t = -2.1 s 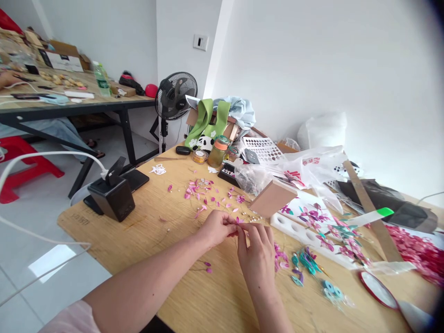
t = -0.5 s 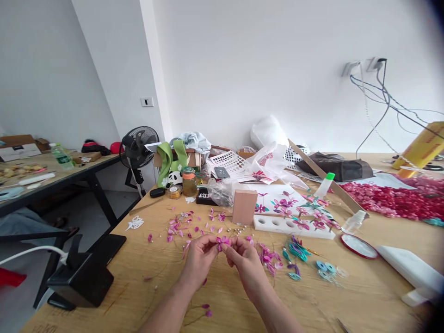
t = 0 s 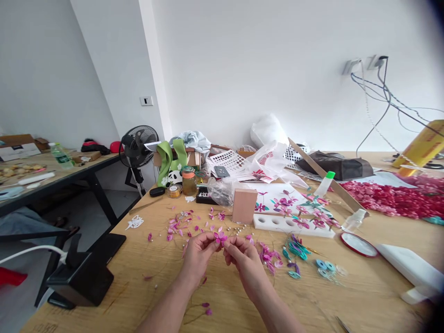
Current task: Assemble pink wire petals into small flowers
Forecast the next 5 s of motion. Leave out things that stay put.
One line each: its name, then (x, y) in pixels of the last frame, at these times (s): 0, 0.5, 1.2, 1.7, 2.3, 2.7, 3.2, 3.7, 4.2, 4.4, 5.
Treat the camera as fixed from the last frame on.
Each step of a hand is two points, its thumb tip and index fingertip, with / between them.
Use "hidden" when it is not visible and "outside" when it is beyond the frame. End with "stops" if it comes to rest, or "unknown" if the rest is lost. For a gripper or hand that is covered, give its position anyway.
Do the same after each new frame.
pink wire petal flower: (221, 238) (222, 240) (220, 238) (221, 243) (223, 245) (226, 248) (225, 254) stops
left hand: (223, 239)/(224, 242) (224, 241)/(225, 243) (223, 240)/(226, 242) (224, 242)/(226, 247) (226, 246)/(226, 252) (229, 250)/(228, 256) (228, 253)/(228, 261) stops
right hand: (223, 241)/(223, 248) (224, 241)/(224, 246) (225, 241)/(224, 246) (228, 239)/(228, 248) (229, 244)/(232, 251) (229, 238)/(226, 245) (227, 243)/(228, 255) (225, 252)/(222, 251) (225, 252)/(223, 255) (226, 247)/(223, 249) (227, 244)/(225, 253)

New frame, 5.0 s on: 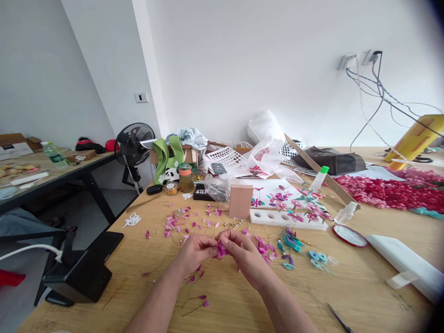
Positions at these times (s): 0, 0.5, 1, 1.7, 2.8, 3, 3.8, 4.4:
pink wire petal flower: (221, 250) (221, 248) (221, 249) (220, 242) (214, 231) (214, 230) (212, 230) (217, 241)
left hand: (223, 250)/(225, 256) (223, 249)/(224, 255) (221, 250)/(221, 256) (220, 244)/(220, 245) (215, 237)/(213, 236) (216, 237)/(213, 239) (215, 234)/(213, 233) (219, 241)/(221, 246)
right hand: (222, 238)/(221, 247) (225, 233)/(219, 242) (220, 240)/(220, 246) (227, 231)/(220, 233) (213, 241)/(213, 246) (213, 239)/(214, 246) (221, 241)/(218, 242) (223, 239)/(224, 247)

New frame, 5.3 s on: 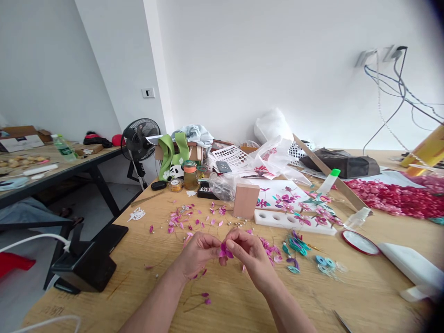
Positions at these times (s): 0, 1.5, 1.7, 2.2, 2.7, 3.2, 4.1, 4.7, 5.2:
pink wire petal flower: (225, 252) (226, 271) (226, 270) (226, 270) (225, 265) (226, 267) (223, 261) (221, 257) (220, 254)
left hand: (226, 251)/(229, 255) (226, 270)/(227, 274) (225, 269)/(225, 273) (224, 270)/(228, 273) (224, 266)/(226, 267) (226, 268)/(227, 268) (222, 262)/(224, 263) (219, 256)/(220, 257) (220, 253)/(220, 253)
right hand: (227, 242)/(228, 249) (220, 260)/(227, 262) (221, 261)/(226, 257) (223, 256)/(227, 261) (226, 255)/(226, 260) (223, 260)/(226, 265) (225, 254)/(229, 264) (229, 241)/(228, 263) (225, 251)/(228, 261)

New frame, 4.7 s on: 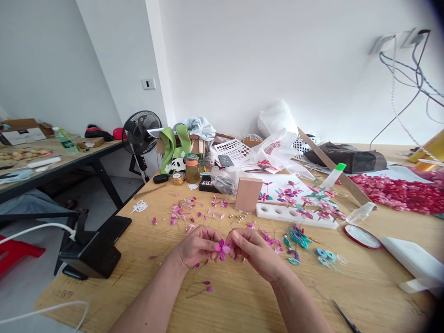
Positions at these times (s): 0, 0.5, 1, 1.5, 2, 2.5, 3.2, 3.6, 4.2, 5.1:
right hand: (231, 233)/(230, 254) (228, 242)/(230, 252) (227, 243)/(229, 245) (226, 242)/(226, 242) (224, 239)/(224, 243) (225, 237)/(229, 243) (226, 237)/(228, 243) (226, 235)/(232, 247) (224, 238)/(228, 243) (226, 237)/(231, 246)

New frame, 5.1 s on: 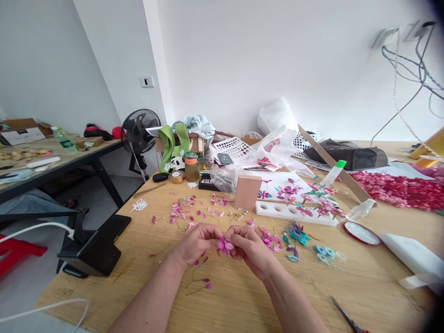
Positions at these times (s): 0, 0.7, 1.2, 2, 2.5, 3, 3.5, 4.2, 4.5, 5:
pink wire petal flower: (225, 245) (221, 227) (221, 225) (222, 223) (224, 225) (222, 225) (223, 222) (223, 224) (224, 226) (225, 229)
left hand: (225, 244)/(224, 246) (223, 229)/(221, 231) (222, 227)/(222, 230) (221, 225)/(223, 227) (223, 226)/(225, 229) (222, 225)/(223, 230) (221, 224)/(222, 228) (222, 225)/(223, 229) (224, 227)/(225, 232) (226, 232)/(227, 234)
right hand: (225, 234)/(230, 244) (226, 227)/(226, 241) (226, 228)/(228, 238) (222, 231)/(225, 239) (218, 232)/(227, 240) (228, 223)/(227, 232) (223, 228)/(222, 233) (223, 228)/(224, 234) (231, 222)/(230, 229) (231, 223)/(233, 234)

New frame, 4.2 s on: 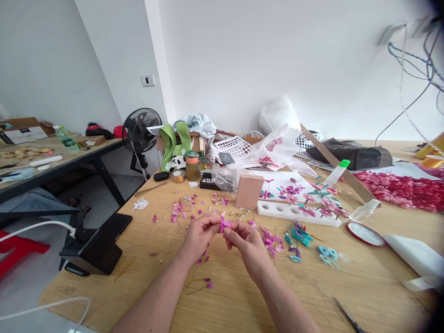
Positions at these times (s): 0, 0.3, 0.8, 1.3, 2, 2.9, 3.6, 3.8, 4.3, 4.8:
left hand: (223, 224)/(225, 229) (225, 227)/(227, 232) (228, 232)/(229, 234) (227, 232)/(228, 234) (227, 233)/(228, 235) (227, 233)/(229, 234) (224, 230)/(226, 231) (224, 229)/(225, 231) (222, 223)/(221, 225) (223, 224)/(222, 227)
right hand: (225, 228)/(225, 234) (232, 222)/(232, 229) (232, 223)/(235, 234) (231, 225)/(234, 234) (230, 227)/(232, 236) (228, 226)/(233, 235) (225, 232)/(228, 237) (227, 230)/(229, 237) (222, 230)/(227, 240) (223, 231)/(227, 237)

